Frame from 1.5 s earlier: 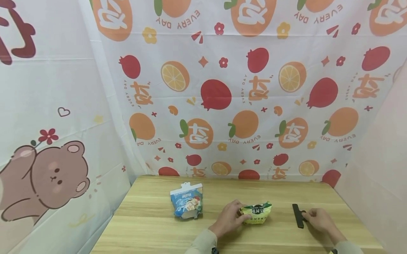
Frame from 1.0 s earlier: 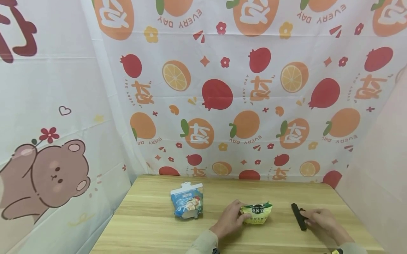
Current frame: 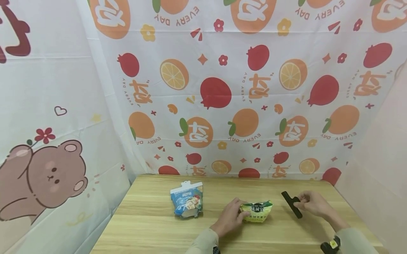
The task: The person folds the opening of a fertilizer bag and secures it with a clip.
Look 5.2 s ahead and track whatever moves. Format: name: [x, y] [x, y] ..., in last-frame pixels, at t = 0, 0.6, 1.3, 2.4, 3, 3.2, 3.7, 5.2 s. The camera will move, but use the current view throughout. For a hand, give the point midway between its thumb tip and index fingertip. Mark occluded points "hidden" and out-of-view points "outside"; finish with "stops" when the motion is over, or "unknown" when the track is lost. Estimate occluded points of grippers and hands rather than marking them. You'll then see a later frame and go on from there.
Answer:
black bag clip: [293, 204] [279, 189] [260, 189] [257, 201] [257, 203] [256, 203] stops
right hand: [286, 204] [274, 193] [257, 192] [255, 203] [257, 203] [256, 203] [254, 204] [247, 206]

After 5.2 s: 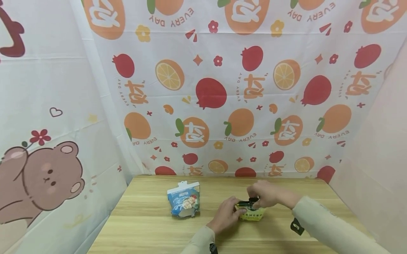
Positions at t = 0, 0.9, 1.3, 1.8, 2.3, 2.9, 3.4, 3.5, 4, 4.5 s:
left hand: [235, 209] [237, 207] [241, 204] [247, 201] [247, 204] [246, 206] [244, 203] [239, 204] [229, 206] [228, 204]
right hand: [242, 205] [256, 207] [256, 207] [257, 209] [258, 209] [257, 208] [257, 207] [257, 206] [244, 201] [240, 201]

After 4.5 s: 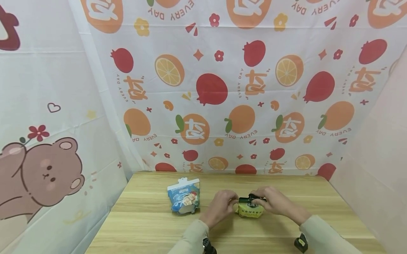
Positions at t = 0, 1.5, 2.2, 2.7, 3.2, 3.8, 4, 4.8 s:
yellow fertilizer bag: [250, 209] [250, 205] [249, 201] [249, 200] stops
black bag clip: [252, 198] [251, 194] [250, 189] [249, 186] [248, 184] stops
left hand: [228, 202] [226, 197] [227, 196] [228, 195] [227, 193] [229, 197] stops
right hand: [240, 199] [249, 200] [250, 197] [247, 202] stops

